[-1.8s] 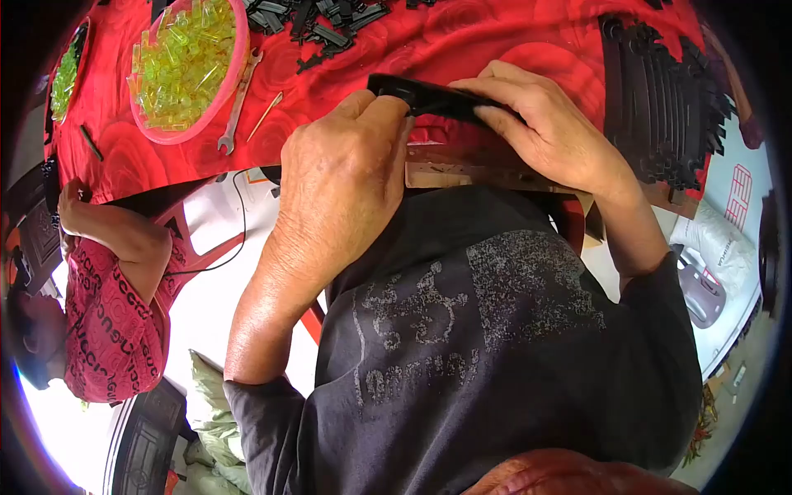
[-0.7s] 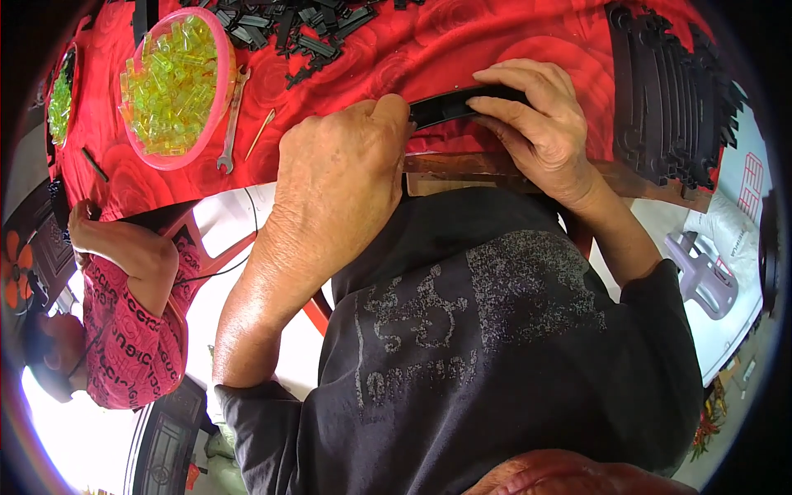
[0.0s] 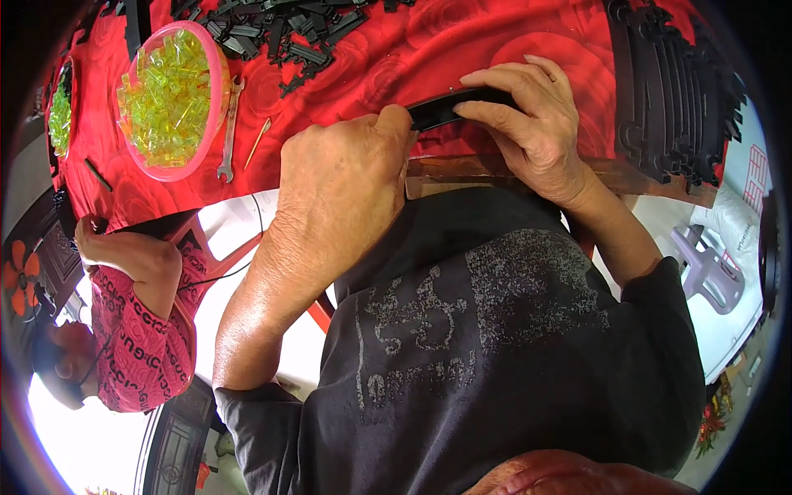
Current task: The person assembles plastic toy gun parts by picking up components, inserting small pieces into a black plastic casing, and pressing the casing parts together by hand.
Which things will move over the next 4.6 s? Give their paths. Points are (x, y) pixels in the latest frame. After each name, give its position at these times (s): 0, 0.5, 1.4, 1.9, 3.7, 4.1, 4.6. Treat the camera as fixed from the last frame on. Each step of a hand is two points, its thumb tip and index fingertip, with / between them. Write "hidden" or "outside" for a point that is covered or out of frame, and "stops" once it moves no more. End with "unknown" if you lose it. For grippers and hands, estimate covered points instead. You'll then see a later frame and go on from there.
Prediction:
black plastic toy gun casing: (443, 110) (439, 111) (435, 108) (425, 107) (422, 104) stops
left hand: (398, 143)/(382, 143) (392, 158)/(383, 149) (395, 159)/(386, 151) (383, 151)/(372, 140) (391, 134)/(372, 136) (392, 133)/(373, 137) (386, 142)/(377, 137)
right hand: (483, 117)/(468, 108) (479, 118)/(465, 108) (476, 113)/(463, 103) (472, 109)/(458, 101) (464, 108)/(452, 100) stops

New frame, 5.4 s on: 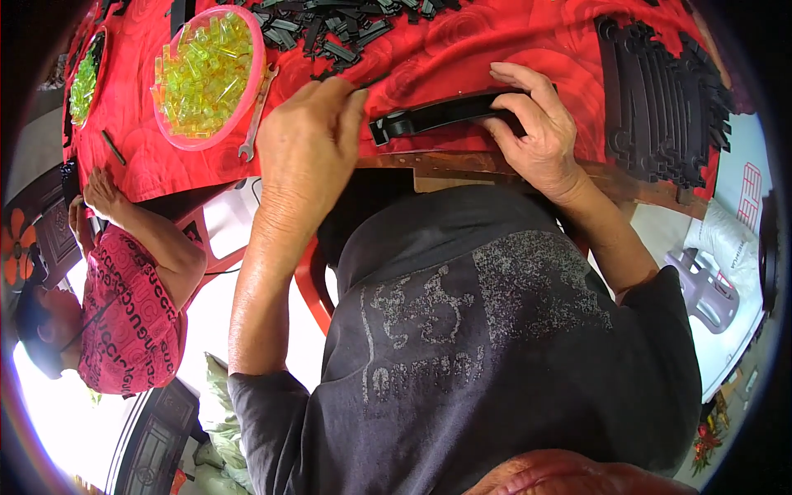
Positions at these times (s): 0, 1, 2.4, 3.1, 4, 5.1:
black plastic toy gun casing: (450, 113) (453, 120) (459, 143) (540, 53) (699, 91) hidden
thin black rod tool: (369, 83) (330, 125) stops
left hand: (363, 101)/(348, 100) (427, 143)/(434, 105) (429, 159)/(444, 119) (421, 111)/(418, 76) (417, 111)/(419, 91) (424, 109)/(428, 93)
right hand: (487, 117)/(500, 104) (489, 119)/(477, 96) (467, 149)/(459, 120) (544, 94)/(551, 49) (697, 99)/(709, 91) outside

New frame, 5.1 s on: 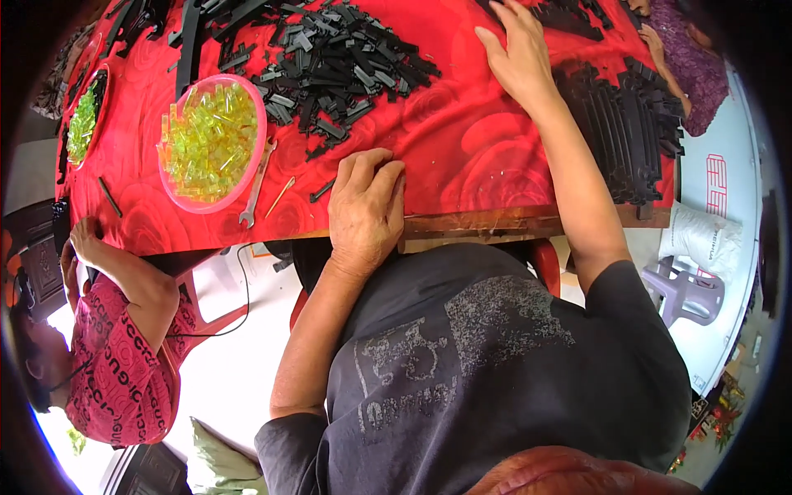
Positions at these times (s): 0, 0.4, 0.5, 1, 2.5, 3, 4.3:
black plastic toy gun casing: hidden hidden hidden (279, 6) (346, 3) (476, 35) hidden
black plastic toy gun casing: hidden hidden hidden hidden hidden (202, 18) (333, 1)
left hand: (397, 179)/(399, 165) (400, 182)/(399, 166) (404, 181)/(403, 165) (418, 189)/(416, 172) (426, 184)/(425, 170) stops
right hand: (480, 31)/(498, 6) outside outside outside (421, 22)/outside (504, 75)/(511, 19) (405, 14)/outside

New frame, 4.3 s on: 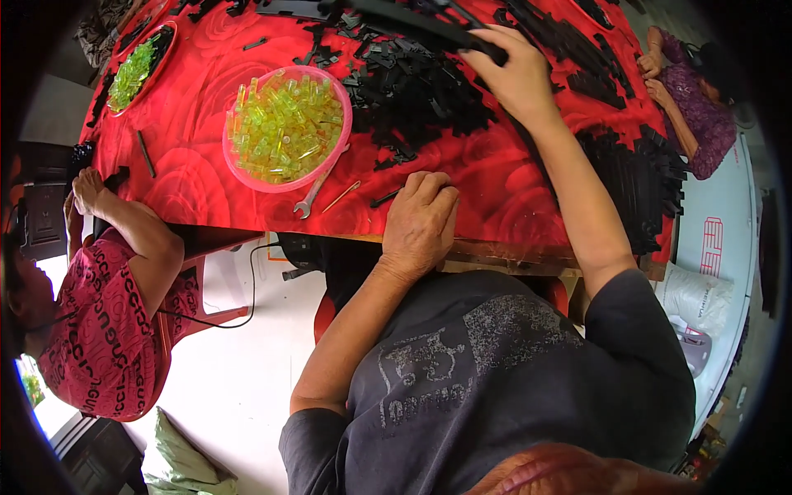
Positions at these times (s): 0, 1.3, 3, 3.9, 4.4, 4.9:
black plastic toy gun casing: hidden (281, 33) (280, 45) (497, 77) (480, 76) hidden
right hand: (466, 53)/(473, 33) (285, 40)/(304, 2) (303, 49)/(296, 28) (524, 94)/(519, 70) (402, 7)/outside outside

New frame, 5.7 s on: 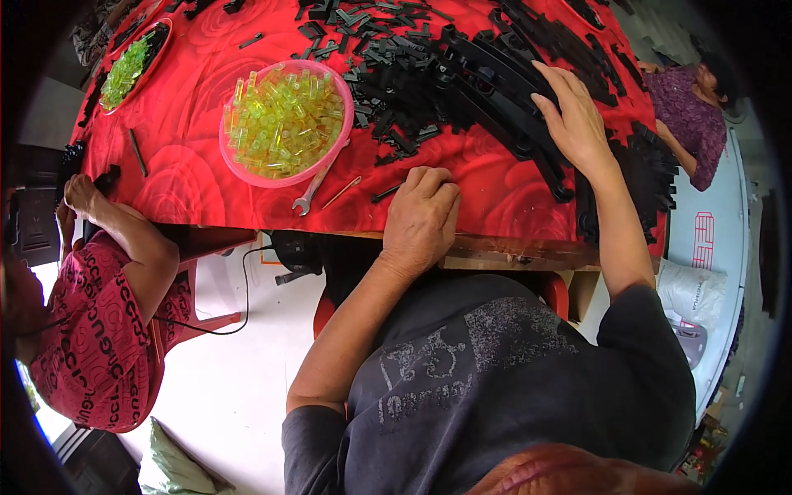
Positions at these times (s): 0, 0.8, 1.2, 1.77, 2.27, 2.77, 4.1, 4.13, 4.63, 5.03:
thin black rod tool: (387, 192) (387, 192) (387, 192) (387, 192) (387, 192) (387, 192) (387, 192) (387, 192) (381, 182) (376, 175)
black plastic toy gun casing: (485, 109) (485, 82) (487, 54) (512, 42) (487, 129) (498, 118) (498, 139) (496, 139) (467, 141) (457, 157)
right hand: (534, 97)/(537, 63) (485, 109)/(487, 60) (490, 80)/(498, 43) (515, 53)/(520, 32) (538, 171)/(506, 146) (536, 145)/(512, 126) (525, 169)/(485, 131) (523, 169)/(482, 130) (495, 161)/(463, 152) (480, 178)/(453, 148)

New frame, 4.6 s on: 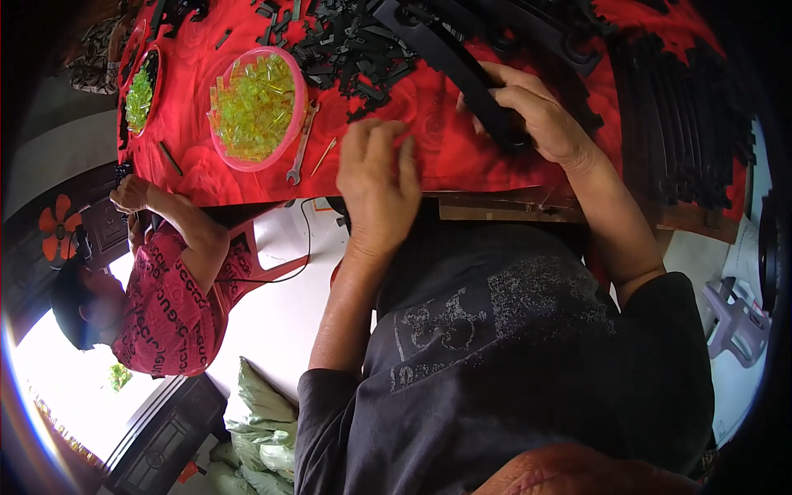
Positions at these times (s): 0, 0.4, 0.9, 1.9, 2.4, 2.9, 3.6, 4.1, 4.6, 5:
thin black rod tool: (366, 137) (360, 130) (355, 132) (344, 136) stops
black plastic toy gun casing: (453, 68) (444, 90) (433, 109) (427, 107) (429, 111) (435, 111) (432, 110) stops
small translucent yellow plastic piece: hidden hidden hidden hidden (235, 82) (318, 83) (439, 118) (442, 117) (429, 110) hidden
left hand: (408, 146)/(404, 134) (362, 139)/(350, 136) (370, 123)/(345, 94) (254, 93)/(234, 83) (239, 87)/(232, 82) (290, 87)/(301, 78) (418, 112)/(420, 107) (423, 115)/(418, 108) (429, 124)/(409, 96) (417, 122)/(410, 104)
right hand: (490, 87)/(451, 82) (468, 113)/(440, 79) (462, 154)/(436, 98) (470, 138)/(439, 101) (472, 135)/(437, 99) (474, 123)/(440, 94) (466, 123)/(433, 89) stops

